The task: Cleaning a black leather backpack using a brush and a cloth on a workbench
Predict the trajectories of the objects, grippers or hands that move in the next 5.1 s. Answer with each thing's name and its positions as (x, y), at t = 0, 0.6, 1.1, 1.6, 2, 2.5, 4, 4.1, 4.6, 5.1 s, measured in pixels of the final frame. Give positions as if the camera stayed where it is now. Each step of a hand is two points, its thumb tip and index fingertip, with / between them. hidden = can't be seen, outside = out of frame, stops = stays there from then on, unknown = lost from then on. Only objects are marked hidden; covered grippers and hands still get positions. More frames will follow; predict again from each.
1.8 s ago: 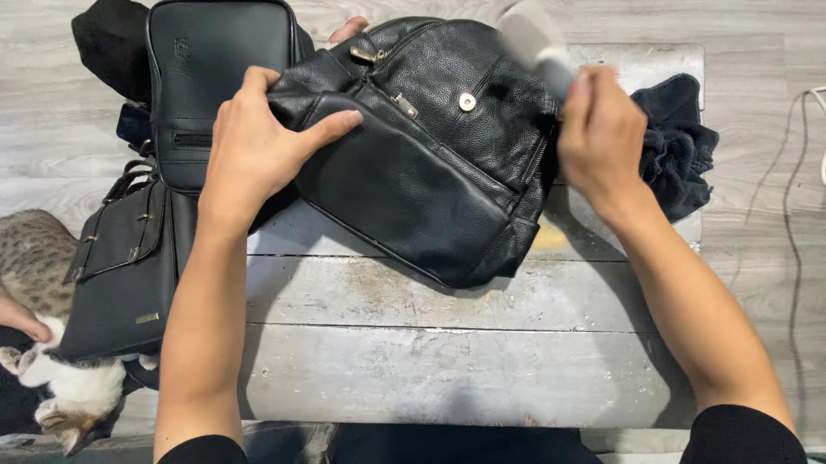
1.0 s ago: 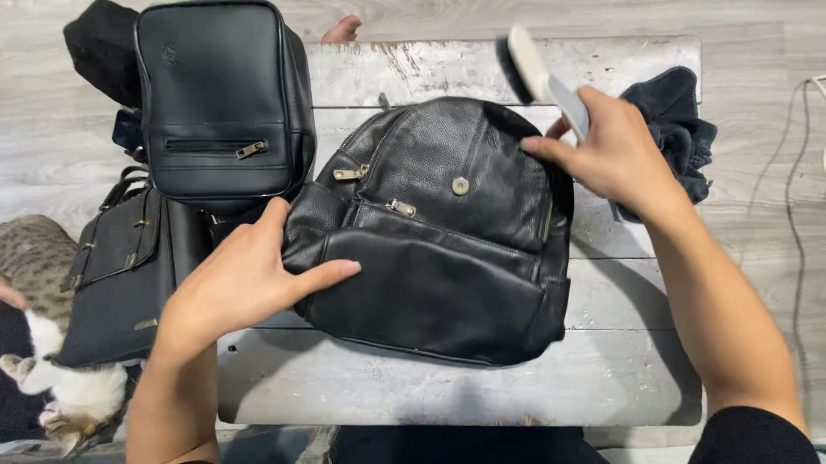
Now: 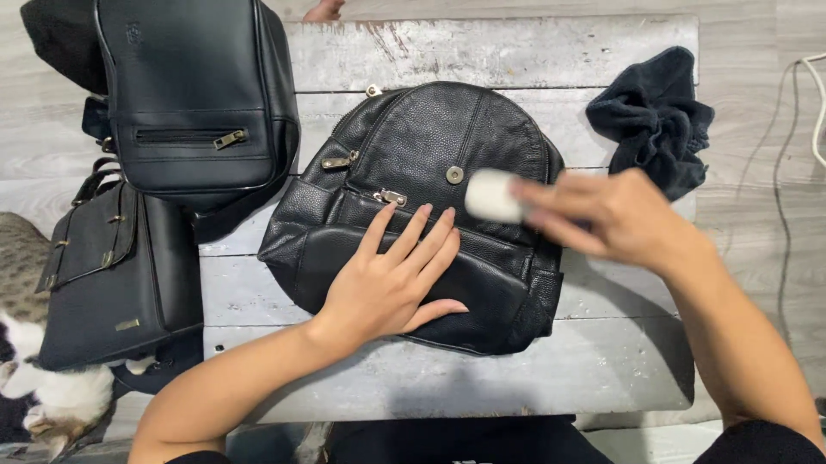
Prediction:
white and grey brush: (532, 202) (545, 191) (546, 138) (519, 154) (529, 123) (493, 138) (464, 129) (473, 113) (412, 169) (433, 178)
left hand: (469, 309)/(455, 232) (468, 307)/(452, 237) (466, 307)/(452, 239) (466, 308)/(440, 243) (453, 311)/(489, 286) (470, 359)/(510, 304) (448, 362)/(505, 303) stops
right hand: (540, 218)/(515, 191) (549, 207)/(531, 183) (543, 145)/(532, 109) (521, 171)/(505, 138) (525, 126)/(518, 92) (494, 150)/(478, 114) (471, 150)/(451, 124) (474, 126)/(461, 97) (421, 186)/(398, 163) (443, 194)/(419, 171)

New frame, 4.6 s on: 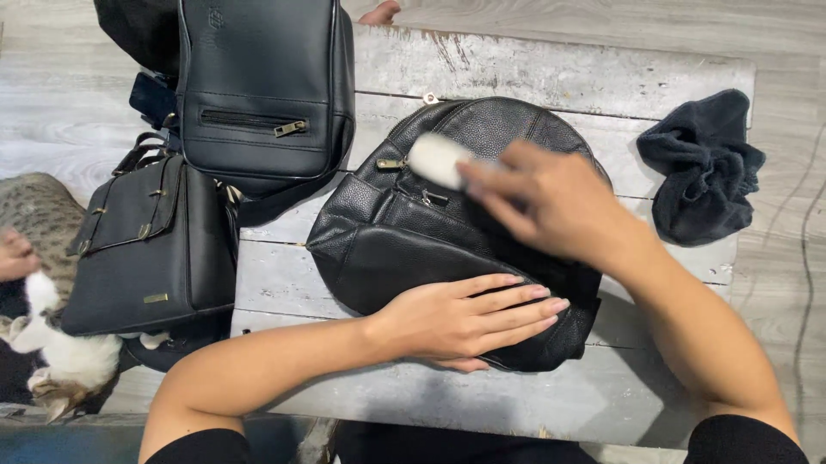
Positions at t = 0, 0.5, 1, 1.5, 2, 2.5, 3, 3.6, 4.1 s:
white and grey brush: (478, 178) (496, 189) (482, 200) (520, 155) (539, 151) (530, 167) (517, 198) (528, 184) (543, 142)
right hand: (482, 196)/(461, 171) (502, 205)/(480, 181) (483, 214)/(460, 188) (514, 179)/(503, 147) (530, 168)/(522, 134) (527, 193)/(513, 160) (520, 224)/(501, 193) (529, 204)/(511, 174) (542, 164)/(528, 134)

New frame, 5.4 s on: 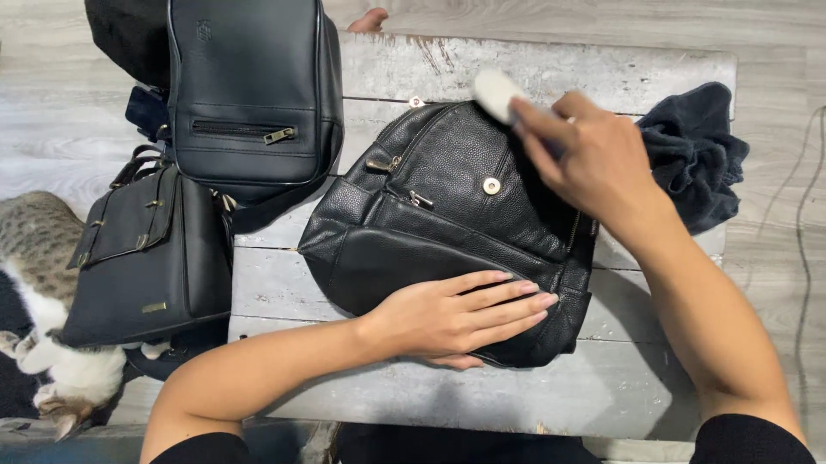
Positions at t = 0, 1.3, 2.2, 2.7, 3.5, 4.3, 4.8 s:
white and grey brush: (527, 122) (581, 127) (599, 149) (599, 167) (636, 109) (583, 107) (583, 107)
dark navy cloth: (689, 155) (689, 155) (689, 155) (689, 155) (689, 155) (689, 155) (740, 144)
right hand: (522, 136)/(515, 105) (575, 131)/(564, 112) (597, 162)/(583, 136) (600, 175)/(588, 155) (630, 120)/(641, 87) (641, 139)/(674, 82) (760, 149)/(764, 126)

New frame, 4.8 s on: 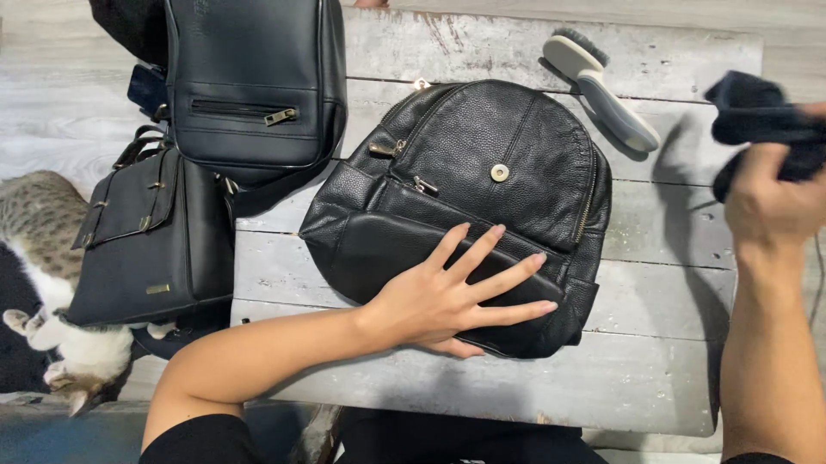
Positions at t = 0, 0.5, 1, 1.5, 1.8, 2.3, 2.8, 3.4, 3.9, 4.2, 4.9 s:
dark navy cloth: (764, 131) (416, 163) (527, 119) (518, 117) (518, 115) (450, 141) (420, 184) (456, 100) (459, 109) (445, 158) (482, 130)
left hand: (478, 357)/(553, 308) (474, 358)/(550, 310) (479, 265)/(429, 188) (474, 255)/(437, 172) (474, 242)/(404, 172) (454, 232)/(389, 184) (449, 227)/(392, 208) (450, 228)/(386, 188) stops
right hand: (784, 138)/(790, 113) (436, 165)/(420, 147) (538, 107)/(545, 92) (533, 109)/(537, 91) (533, 109)/(538, 90) (478, 148)/(459, 117) (447, 209)/(434, 195) (486, 106)/(451, 96) (493, 119)/(465, 107) (504, 180)/(454, 171) (518, 144)/(486, 137)

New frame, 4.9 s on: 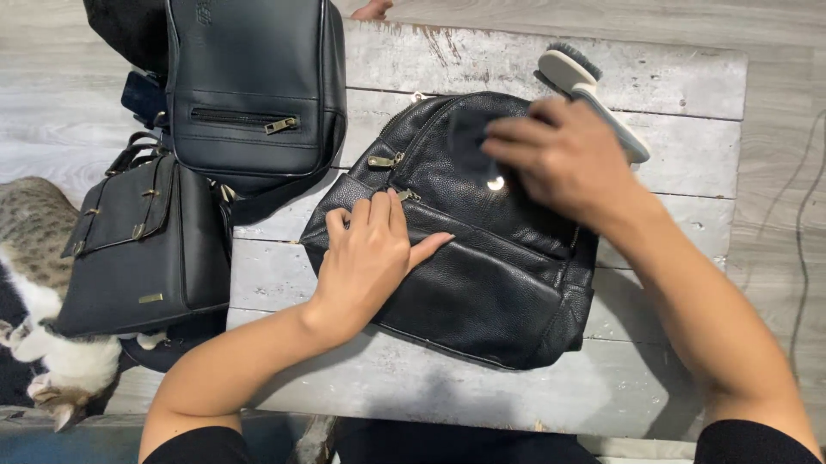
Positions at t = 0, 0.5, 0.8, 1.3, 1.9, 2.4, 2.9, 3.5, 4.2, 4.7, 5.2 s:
dark navy cloth: (488, 142) (536, 121) (514, 202) (475, 185) (552, 128) (510, 219) (542, 204) (503, 132) (474, 125) (567, 181) (658, 92)
right hand: (517, 154)/(485, 146) (544, 147)/(523, 133) (525, 249)/(504, 232) (482, 226)/(472, 219) (568, 146)/(553, 130) (513, 249)/(502, 237) (553, 245)/(540, 233) (509, 160)/(493, 150) (476, 147)/(462, 132) (584, 209)/(571, 187) (652, 115)/(645, 90)

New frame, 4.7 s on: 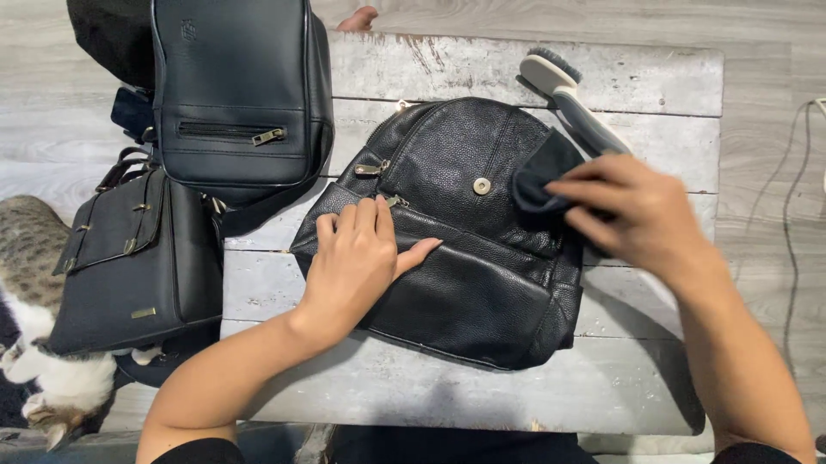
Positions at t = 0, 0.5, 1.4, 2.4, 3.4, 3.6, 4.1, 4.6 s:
black pebbled leather backpack: (447, 233) (449, 232) (452, 235) (500, 254) (492, 250) (489, 252) (484, 218) (484, 185)
white and grey brush: (573, 104) (573, 104) (578, 91) (657, 216) (516, 301) (502, 227) (511, 143) (496, 219)
dark navy cloth: (549, 183) (634, 94) (649, 114) stops
left hand: (438, 242)/(376, 201) (441, 240)/(378, 203) (423, 320)/(373, 305) (428, 202)/(406, 207) (407, 237)/(401, 199) (399, 239)/(392, 200) (400, 172)/(393, 145) (396, 132)/(394, 106)
right hand: (566, 210)/(553, 189) (629, 116)/(622, 93) (572, 104)/(598, 120) (614, 231)/(647, 256) (525, 317)/(490, 288) (512, 238)/(485, 211) (513, 152)/(506, 117) (504, 229)/(477, 204)

